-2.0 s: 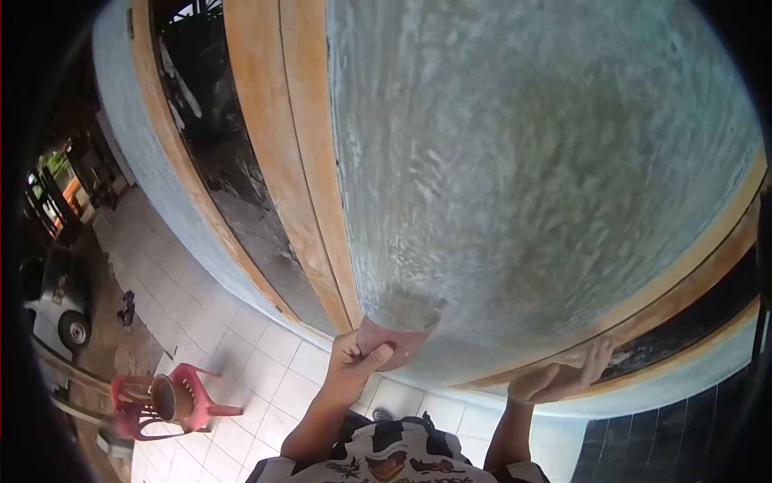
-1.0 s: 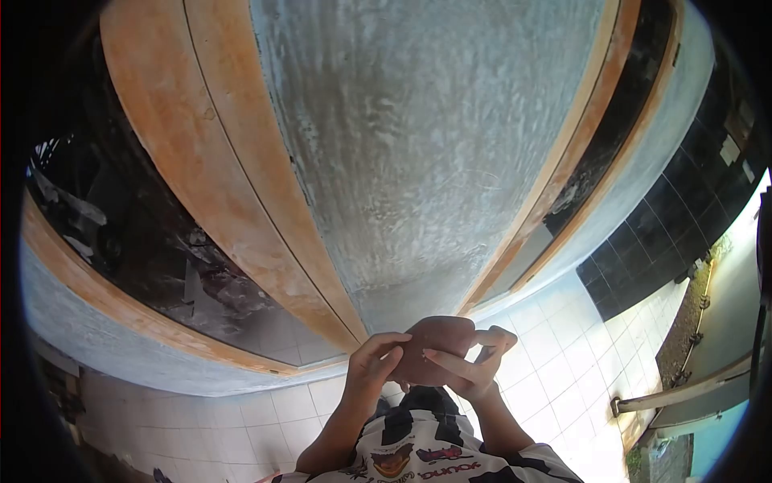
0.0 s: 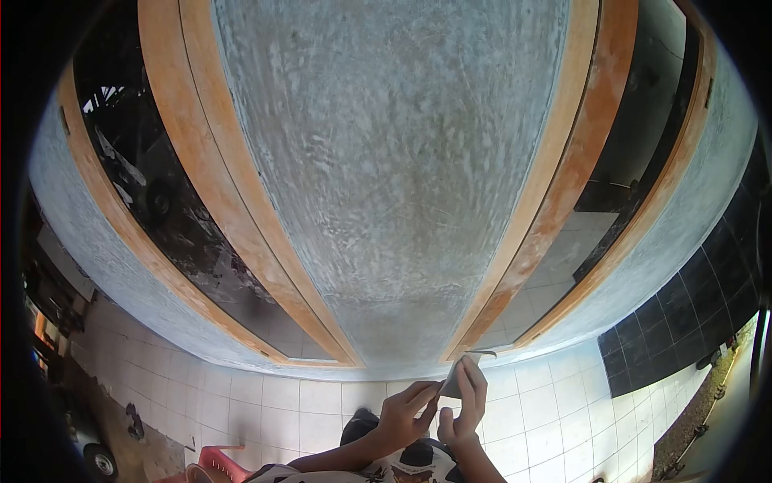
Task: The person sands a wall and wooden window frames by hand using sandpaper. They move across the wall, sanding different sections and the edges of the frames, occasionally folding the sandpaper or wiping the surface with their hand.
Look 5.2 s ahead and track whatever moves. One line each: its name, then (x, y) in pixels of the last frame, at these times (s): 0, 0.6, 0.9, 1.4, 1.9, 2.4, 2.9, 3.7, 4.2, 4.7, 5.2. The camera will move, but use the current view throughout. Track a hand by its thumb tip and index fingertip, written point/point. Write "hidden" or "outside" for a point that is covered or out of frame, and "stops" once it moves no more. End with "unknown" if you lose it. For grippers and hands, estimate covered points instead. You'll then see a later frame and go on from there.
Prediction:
reddish-brown sandpaper sheet: (458, 374) (420, 290) (376, 261) (380, 248) (386, 244) (377, 257) (416, 259) (432, 291) (467, 299) (455, 290) (478, 306)
left hand: (437, 402)/(441, 384) (317, 337)/(333, 317) (254, 296)/(251, 271) (281, 289)/(236, 248) (297, 295)/(240, 250) (302, 297)/(244, 251) (300, 300)/(243, 251) (301, 305)/(242, 249) (306, 301)/(244, 243) (305, 296)/(238, 241) (301, 295)/(241, 244)
right hand: (442, 400)/(464, 366) (386, 312)/(409, 282) (358, 287)/(364, 247) (358, 268)/(372, 234) (364, 267)/(379, 229) (356, 279)/(373, 247) (385, 277)/(413, 250) (400, 310)/(440, 286) (430, 311)/(471, 295) (427, 310)/(464, 287) (448, 324)/(490, 304)

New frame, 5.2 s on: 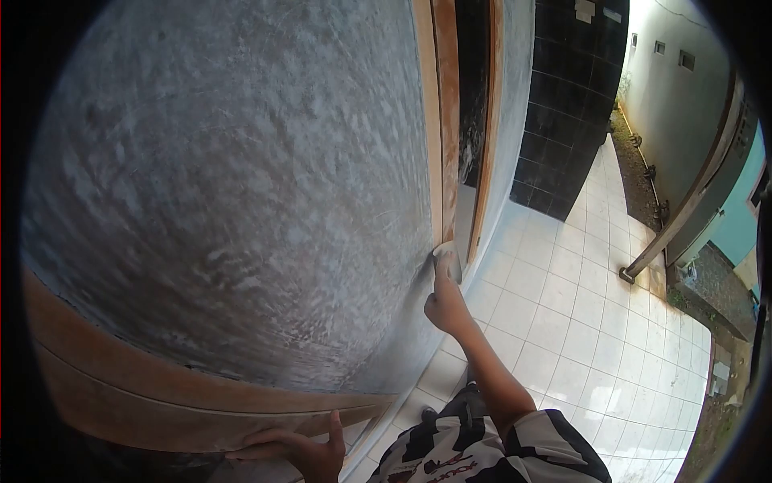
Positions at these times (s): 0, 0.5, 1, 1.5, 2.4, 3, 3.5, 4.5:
reddish-brown sandpaper sheet: (446, 262) (437, 258) (433, 248) (435, 239) (405, 428) (416, 343) (427, 337) (406, 295)
left hand: (331, 412)/(243, 440) (323, 407)/(241, 437) (317, 404)/(243, 439) (322, 404)/(242, 437) (355, 408)/(411, 350) (438, 364)/(416, 335) (444, 331)/(416, 327) (418, 273)/(398, 307)
right hand: (440, 298)/(453, 251) (416, 295)/(439, 252) (423, 280)/(438, 236) (422, 278)/(439, 226) (449, 406)/(430, 408) (431, 307)/(419, 290) (517, 141)/(511, 136) (493, 104)/(500, 83)

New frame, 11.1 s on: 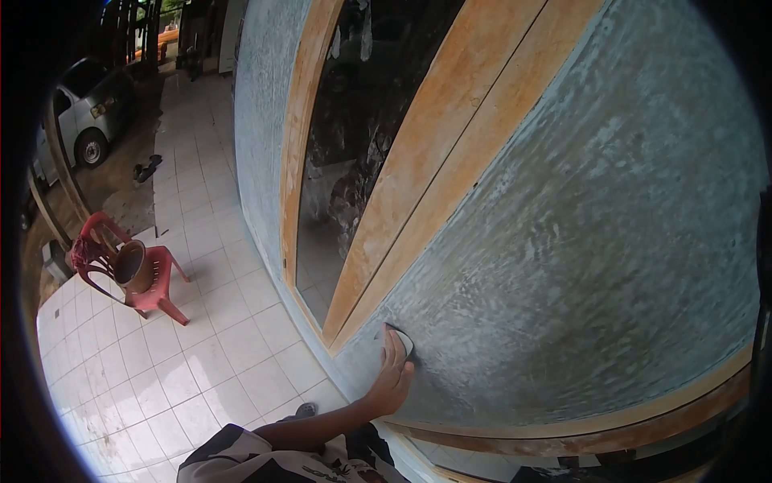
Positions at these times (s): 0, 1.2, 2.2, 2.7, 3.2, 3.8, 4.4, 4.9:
reddish-brown sandpaper sheet: (399, 343) (371, 322) (399, 338) (400, 339) (383, 303) (409, 418) (365, 368) (340, 346)
left hand: (411, 362)/(395, 333) (376, 331)/(369, 320) (406, 361)/(398, 324) (409, 365)/(402, 329) (383, 328)/(382, 303) (397, 409)/(407, 406) (354, 335)/(373, 323) (340, 252)/(354, 245)

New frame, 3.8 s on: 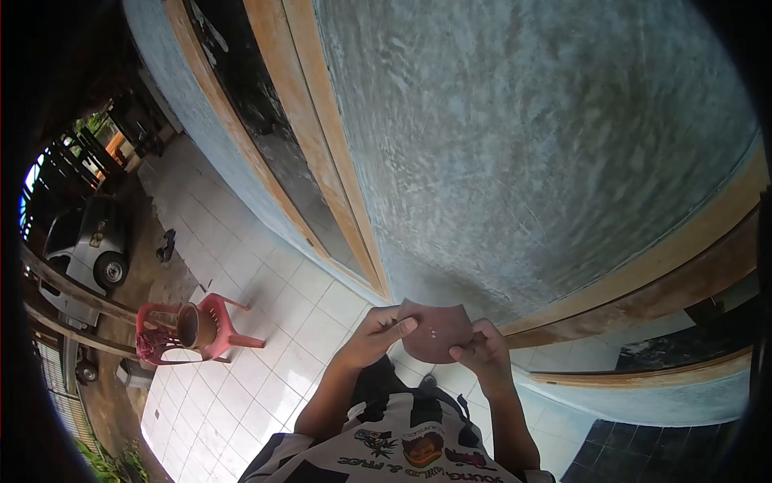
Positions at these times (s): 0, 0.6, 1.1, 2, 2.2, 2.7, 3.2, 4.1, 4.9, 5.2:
reddish-brown sandpaper sheet: (435, 331) (384, 296) (373, 288) (385, 273) (389, 275) (390, 279) (389, 279) (390, 281) (392, 288) (385, 310)
left hand: (413, 324)/(429, 318) (356, 268)/(367, 248) (297, 201)/(306, 188) (289, 173)/(296, 162) (290, 173)/(297, 161) (299, 170)/(308, 156) (314, 184)/(311, 172) (314, 195)/(325, 180) (323, 201)/(333, 182) (316, 184)/(327, 167)
right hand: (452, 354)/(459, 333) (388, 293)/(397, 288) (374, 283)/(379, 279) (367, 268)/(388, 277) (373, 268)/(386, 277) (373, 274)/(385, 279) (373, 273)/(393, 283) (379, 276)/(384, 280) (380, 276)/(388, 285) (381, 303)/(388, 304)

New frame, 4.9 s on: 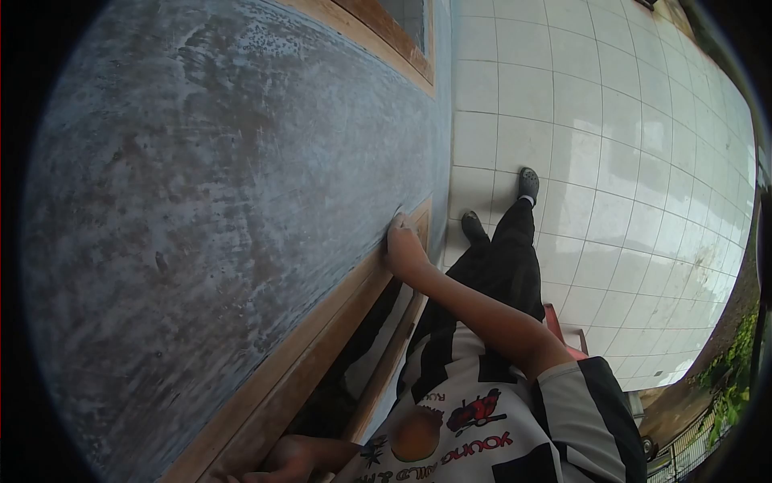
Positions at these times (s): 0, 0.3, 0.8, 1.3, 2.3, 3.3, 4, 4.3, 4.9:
reddish-brown sandpaper sheet: (399, 222) (435, 212) (394, 230) (390, 229) (402, 222) (406, 223) (402, 224) (396, 224) (433, 217)
left hand: outside/(224, 475) outside/(225, 476) outside/(227, 475) outside/(224, 470) outside/(224, 469) (241, 478)/(222, 461) (244, 480)/(222, 457) (242, 480)/(223, 459) outside/(224, 467)
right hand: (391, 248)/(398, 229) (429, 224)/(426, 212) (390, 259)/(396, 223) (391, 248)/(395, 215) (396, 240)/(401, 221) (403, 244)/(409, 216) (398, 241)/(405, 216) (392, 243)/(399, 216) (426, 211)/(422, 207)

